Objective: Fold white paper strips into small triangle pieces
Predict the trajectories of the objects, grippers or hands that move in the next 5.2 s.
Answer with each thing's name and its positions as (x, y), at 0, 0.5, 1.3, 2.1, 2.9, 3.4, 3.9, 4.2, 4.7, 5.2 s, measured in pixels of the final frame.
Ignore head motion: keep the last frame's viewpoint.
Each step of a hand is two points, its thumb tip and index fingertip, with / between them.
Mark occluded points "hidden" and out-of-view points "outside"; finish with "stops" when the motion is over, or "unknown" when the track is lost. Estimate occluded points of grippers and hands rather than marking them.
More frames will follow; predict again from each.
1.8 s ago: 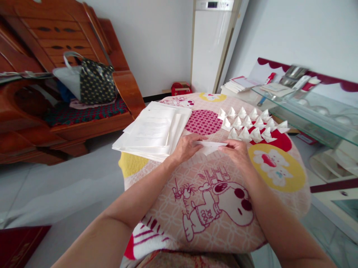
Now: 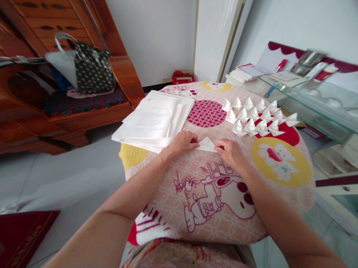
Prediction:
left hand: (197, 145)/(197, 146) (197, 145)/(195, 146) (196, 145)/(195, 146) (199, 147)/(209, 153) (203, 149)/(210, 155) (200, 148)/(209, 153) (200, 150)/(207, 154) (192, 147)/(197, 154) (193, 142)/(198, 143) (201, 146)/(200, 147)
right hand: (217, 148)/(216, 151) (216, 147)/(216, 150) (216, 147)/(216, 151) (217, 147)/(217, 150) (214, 149)/(213, 150) (225, 151)/(223, 152) (213, 148)/(210, 150) stops

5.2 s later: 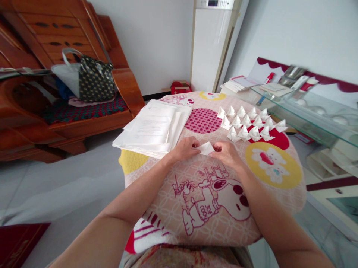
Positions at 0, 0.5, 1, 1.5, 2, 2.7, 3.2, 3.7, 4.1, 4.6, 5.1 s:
folded white paper piece: (206, 149) (208, 142) (207, 143) (210, 139) (208, 141) (209, 142) (205, 144) (209, 146) (206, 146) (207, 142) (207, 149)
left hand: (198, 151)/(198, 152) (205, 146)/(202, 138) (196, 135)/(192, 128) (205, 140)/(202, 137) (206, 140)/(201, 142) (206, 138)/(202, 140) (204, 136)/(202, 142) (207, 139)/(205, 143) (207, 140)/(205, 141) (205, 140)/(203, 143) (208, 145)/(205, 149)
right hand: (211, 155)/(213, 155) (205, 149)/(208, 154) (205, 152)/(208, 156) (207, 147)/(207, 152) (207, 146)/(208, 151) (211, 142)/(213, 152) (210, 144)/(216, 154) (213, 140)/(211, 150) (213, 141)/(211, 151) (214, 144)/(218, 155) (215, 143)/(209, 140)

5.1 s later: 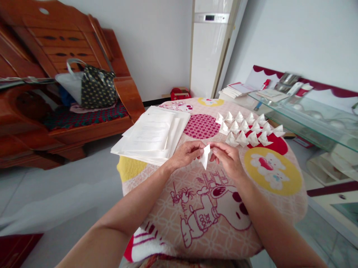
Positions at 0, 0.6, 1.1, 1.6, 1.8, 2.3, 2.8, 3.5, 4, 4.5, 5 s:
left hand: (206, 151)/(204, 155) (211, 159)/(206, 152) (209, 155)/(205, 156) (208, 156)/(204, 158) (208, 156)/(205, 159) (207, 156)/(205, 159) (206, 157)/(205, 159) (210, 152)/(205, 156) stops
right hand: (213, 149)/(208, 146) (211, 152)/(210, 154) (209, 152)/(210, 155) (208, 153)/(212, 159) (209, 154)/(213, 159) (209, 154)/(212, 159) (210, 156)/(212, 160) (210, 154)/(211, 159) (209, 153)/(211, 159) (212, 150)/(212, 156) (215, 149)/(216, 155)

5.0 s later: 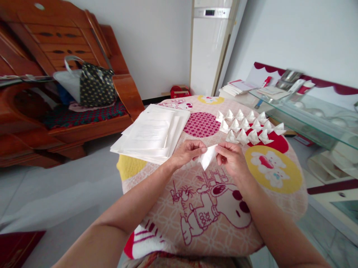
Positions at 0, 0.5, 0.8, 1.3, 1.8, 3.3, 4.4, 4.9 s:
folded white paper piece: (208, 156) (214, 150) (211, 144) (205, 153) (207, 157) stops
left hand: (209, 150)/(203, 155) (202, 149)/(201, 152) (200, 150)/(200, 144) (206, 151)/(203, 149) (210, 154)/(205, 148) (208, 154)/(208, 155) stops
right hand: (215, 147)/(216, 153) (227, 140)/(228, 144) (221, 142)/(220, 144) (213, 148)/(209, 144) (213, 152)/(210, 152) (209, 151)/(213, 154) stops

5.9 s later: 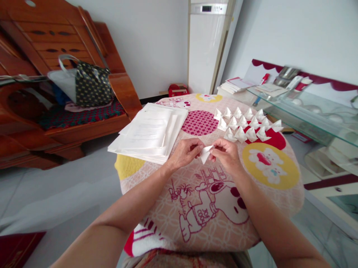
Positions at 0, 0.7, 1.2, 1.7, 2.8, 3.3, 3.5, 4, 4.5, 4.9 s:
folded white paper piece: (205, 153) (207, 154) (205, 154) (207, 154) (209, 148) (211, 142) (212, 142) (210, 142) stops

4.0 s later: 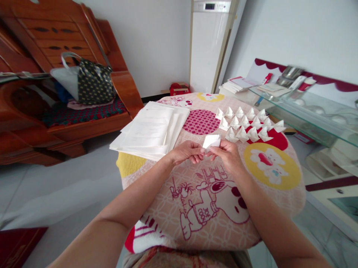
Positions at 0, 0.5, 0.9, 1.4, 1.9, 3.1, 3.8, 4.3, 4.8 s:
folded white paper piece: (211, 141) (211, 141) (211, 143) (206, 145) (206, 147) (203, 153) (199, 147) (203, 154) (208, 147)
left hand: (209, 151)/(202, 156) (209, 151)/(202, 154) (206, 151)/(200, 155) (210, 154)/(208, 150) (208, 145)/(203, 153) (209, 147)/(205, 149) (204, 138)/(197, 143) (210, 146)/(203, 150) (206, 142)/(199, 143)
right hand: (209, 147)/(209, 148) (213, 145)/(212, 146) (215, 144)/(217, 152) (211, 148)/(214, 157) (212, 146)/(216, 156) (209, 151)/(212, 154) (204, 151)/(207, 155) (208, 149)/(209, 152) (216, 145)/(216, 147)

